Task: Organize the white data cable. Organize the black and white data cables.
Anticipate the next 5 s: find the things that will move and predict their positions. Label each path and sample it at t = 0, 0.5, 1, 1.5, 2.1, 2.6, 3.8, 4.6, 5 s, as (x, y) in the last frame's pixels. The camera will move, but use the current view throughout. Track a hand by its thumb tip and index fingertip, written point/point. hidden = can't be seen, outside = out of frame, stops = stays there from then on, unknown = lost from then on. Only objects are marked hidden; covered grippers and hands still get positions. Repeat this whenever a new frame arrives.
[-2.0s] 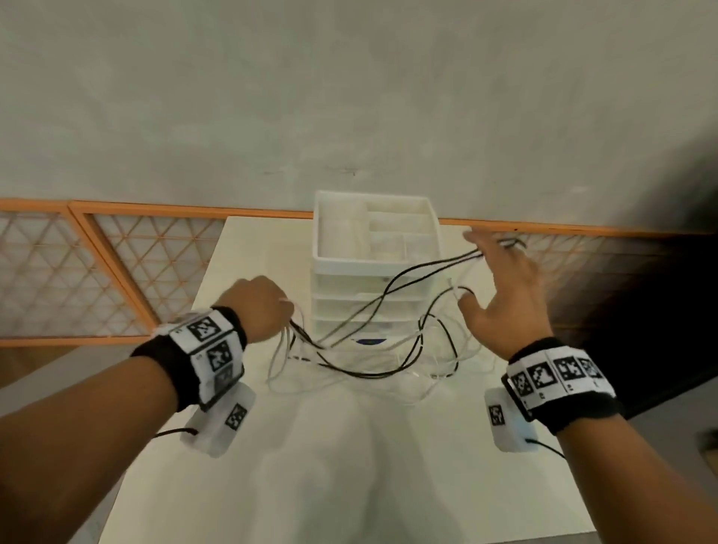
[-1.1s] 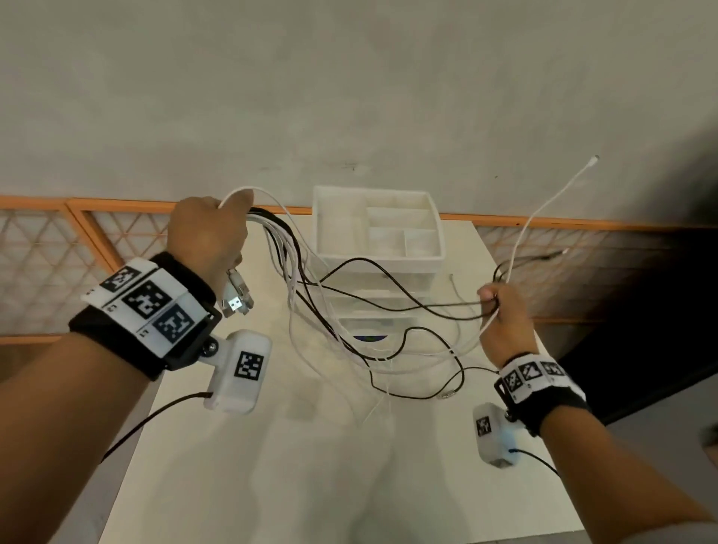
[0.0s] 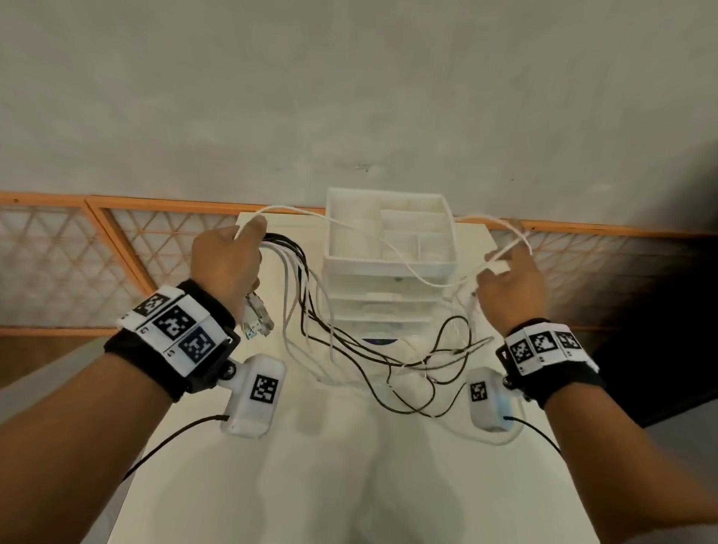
bundle of black and white data cables: (353, 342) (359, 364) (351, 340) (395, 290) (396, 299) (386, 350) (396, 365) (396, 359) (395, 355)
left hand: (262, 212)/(252, 245) (274, 230)/(264, 256) (336, 235)/(325, 259) (324, 247)/(322, 266) (304, 272)/(304, 289) (373, 366)/(376, 339) (375, 307)/(390, 347) (388, 335)/(374, 341) (380, 323)/(365, 340)
right hand: (484, 270)/(496, 241) (506, 269)/(514, 253) (383, 312)/(403, 235) (415, 321)/(423, 334) (474, 310)/(480, 277) (386, 359)/(368, 323) (383, 377)/(395, 356) (378, 361)/(385, 347) (388, 360)/(388, 353)

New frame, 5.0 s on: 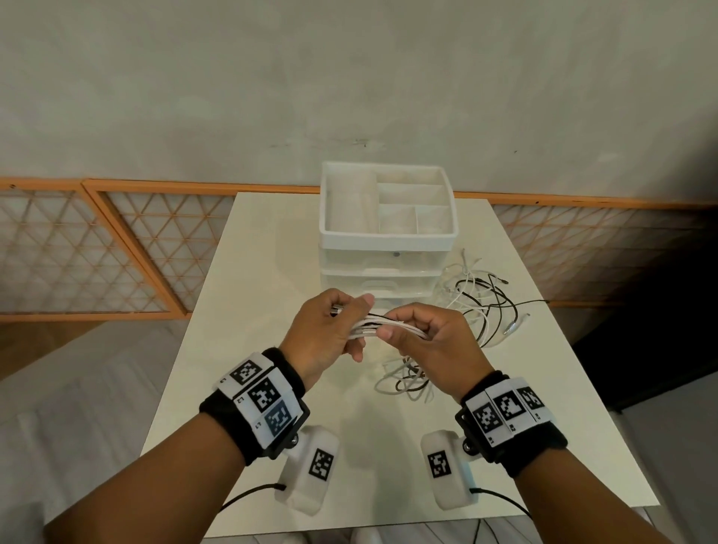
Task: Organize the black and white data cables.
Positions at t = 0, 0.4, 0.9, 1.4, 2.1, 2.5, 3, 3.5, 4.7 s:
bundle of black and white data cables: (390, 326) (403, 321) (400, 317) (397, 289) (401, 278) (373, 265) (386, 293) (390, 312) (365, 259)
left hand: (375, 294)/(361, 312) (416, 284)/(395, 311) (376, 281)/(346, 320) (373, 245)/(358, 279) (312, 196)/(320, 227) (255, 120)/(268, 147) (295, 160)/(306, 189) (289, 216)/(296, 250) (328, 162)/(311, 221)
right hand: (383, 330)/(384, 324) (377, 318)/(371, 317) (410, 294)/(416, 286) (383, 280)/(405, 281) (551, 151)/(521, 184) (449, 345)/(459, 366) (547, 207)/(549, 206) (544, 225)/(577, 184) (345, 283)/(349, 280)

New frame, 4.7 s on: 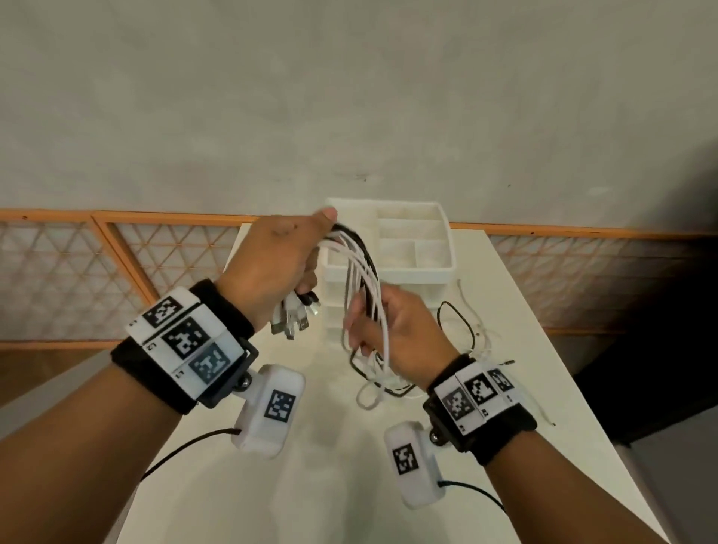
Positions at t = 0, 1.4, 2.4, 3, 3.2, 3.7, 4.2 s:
bundle of black and white data cables: (368, 297) (393, 326) (371, 274) (394, 280) (395, 286) (381, 220) (395, 298)
left hand: (333, 208)/(317, 262) (307, 223)/(296, 257) (243, 167)/(275, 189) (399, 210)/(364, 257) (348, 186)/(326, 243) (265, 135)/(289, 165) (337, 198)/(328, 250)
right hand: (348, 319)/(352, 316) (500, 283)/(487, 274) (490, 305)/(530, 286) (369, 284)/(369, 256) (403, 339)/(397, 349) (488, 277)/(487, 261) (429, 336)/(446, 262)

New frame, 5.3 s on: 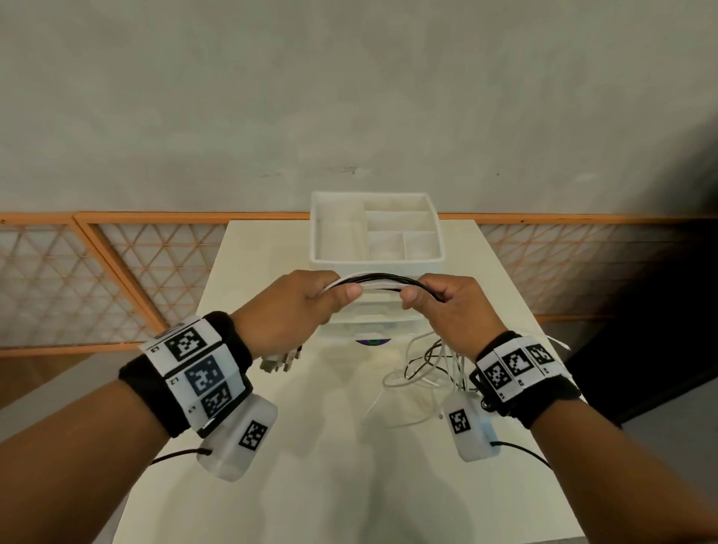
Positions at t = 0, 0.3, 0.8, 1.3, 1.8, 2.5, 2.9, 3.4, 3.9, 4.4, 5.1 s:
bundle of black and white data cables: (387, 283) (396, 267) (395, 278) (404, 250) (393, 242) (399, 328) (400, 345) (362, 374) (339, 353) (327, 384) (326, 359)
left hand: (356, 284)/(327, 311) (343, 246)/(332, 282) (353, 197)/(348, 235) (388, 166)/(382, 208) (297, 199)/(298, 233) (331, 279)/(327, 307) (362, 309)/(353, 338) (321, 356)/(308, 388) (307, 338)/(339, 378) (336, 345)/(345, 370) (344, 331)/(341, 357)
right hand: (403, 287)/(404, 302) (423, 274)/(415, 295) (373, 371)/(387, 307) (328, 320)/(346, 311) (479, 273)/(481, 273) (467, 335)/(464, 311) (442, 346)/(446, 290) (364, 395)/(361, 391) (352, 374)/(350, 351) (359, 373)/(349, 351) (340, 414)/(330, 359)

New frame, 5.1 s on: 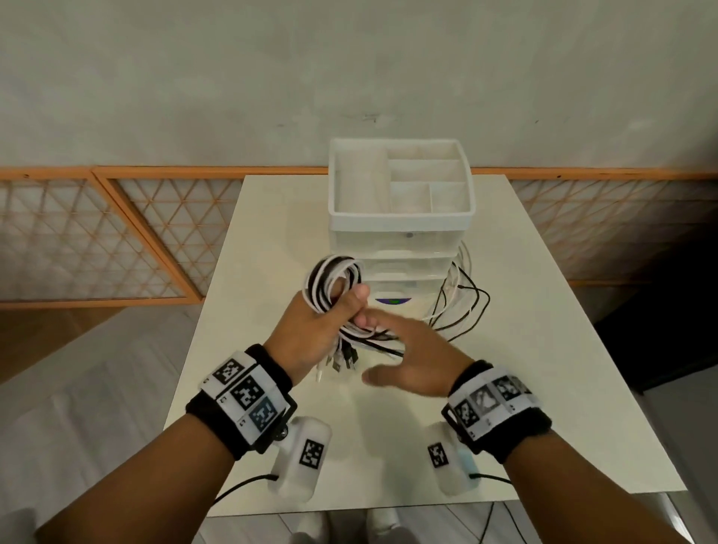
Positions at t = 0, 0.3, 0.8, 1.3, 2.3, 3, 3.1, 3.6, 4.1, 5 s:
bundle of black and white data cables: (346, 314) (345, 321) (374, 354) (352, 301) (379, 297) (383, 256) (377, 253) (349, 267) (322, 238) (318, 234)
left hand: (365, 284)/(362, 312) (367, 280)/(353, 309) (395, 340)/(366, 361) (362, 311)/(361, 325) (397, 302)/(372, 315) (415, 245)/(385, 283) (419, 225)/(389, 265) (372, 245)/(375, 260) (331, 175)/(341, 199) (315, 162)/(332, 197)
right hand: (359, 369)/(350, 315) (376, 368)/(401, 371) (422, 340)/(435, 345) (421, 308)/(426, 323) (400, 304)/(398, 252) (431, 240)/(412, 238) (411, 247)/(393, 233) (376, 311)/(362, 270) (441, 308)/(427, 291) (439, 353)/(444, 293)

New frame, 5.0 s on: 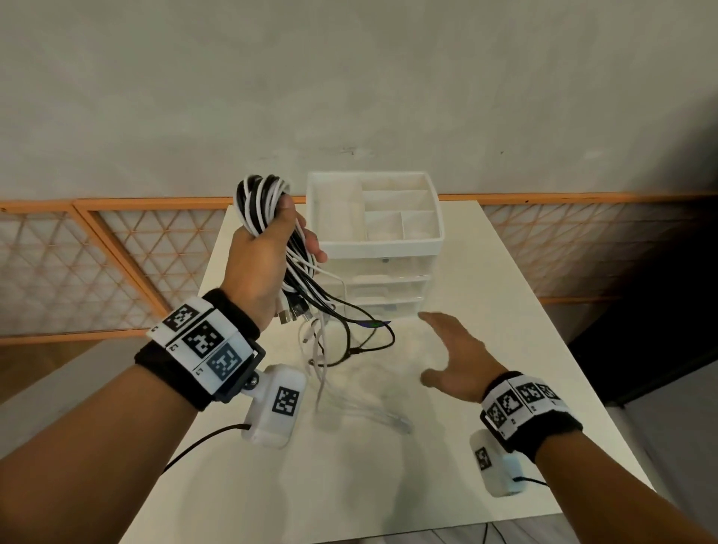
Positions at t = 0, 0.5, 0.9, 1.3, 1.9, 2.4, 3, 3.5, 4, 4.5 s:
bundle of black and white data cables: (292, 264) (311, 277) (345, 320) (369, 323) (333, 282) (326, 274) (322, 259) (321, 274) (360, 309) (340, 301)
left hand: (288, 199)/(305, 230) (314, 222)/(336, 254) (374, 274)/(371, 310) (393, 332)/(372, 334) (340, 270)/(337, 285) (370, 250)/(343, 262) (345, 242)/(345, 249) (348, 267)/(346, 281) (374, 334)/(380, 321) (371, 283)/(364, 297)
right hand: (416, 375)/(419, 315) (340, 343)/(355, 358) (397, 324)/(410, 323) (391, 312)/(394, 322) (386, 280)/(376, 284) (339, 314)/(326, 290) (323, 342)/(336, 301) (358, 335)/(348, 328) (375, 318)/(368, 309) (378, 310)/(372, 321)

